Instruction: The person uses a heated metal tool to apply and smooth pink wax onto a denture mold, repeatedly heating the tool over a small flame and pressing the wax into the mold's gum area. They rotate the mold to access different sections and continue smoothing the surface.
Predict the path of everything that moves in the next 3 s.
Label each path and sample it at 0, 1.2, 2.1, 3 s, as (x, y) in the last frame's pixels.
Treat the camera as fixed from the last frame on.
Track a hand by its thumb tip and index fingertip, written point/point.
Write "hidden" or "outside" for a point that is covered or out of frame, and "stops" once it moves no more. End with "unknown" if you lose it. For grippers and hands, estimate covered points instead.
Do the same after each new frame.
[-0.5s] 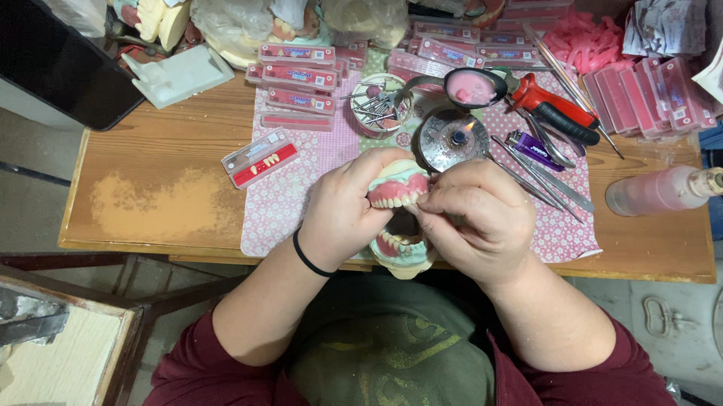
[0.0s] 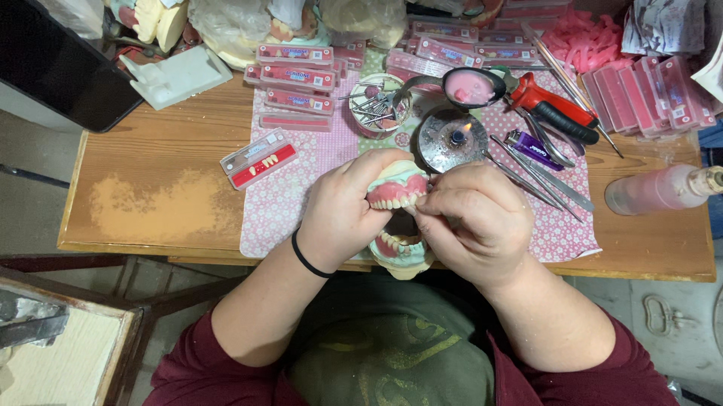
right hand: (413, 199)/(422, 208) (423, 203)/(419, 187) (442, 207)/(426, 178) (445, 200)/(413, 176)

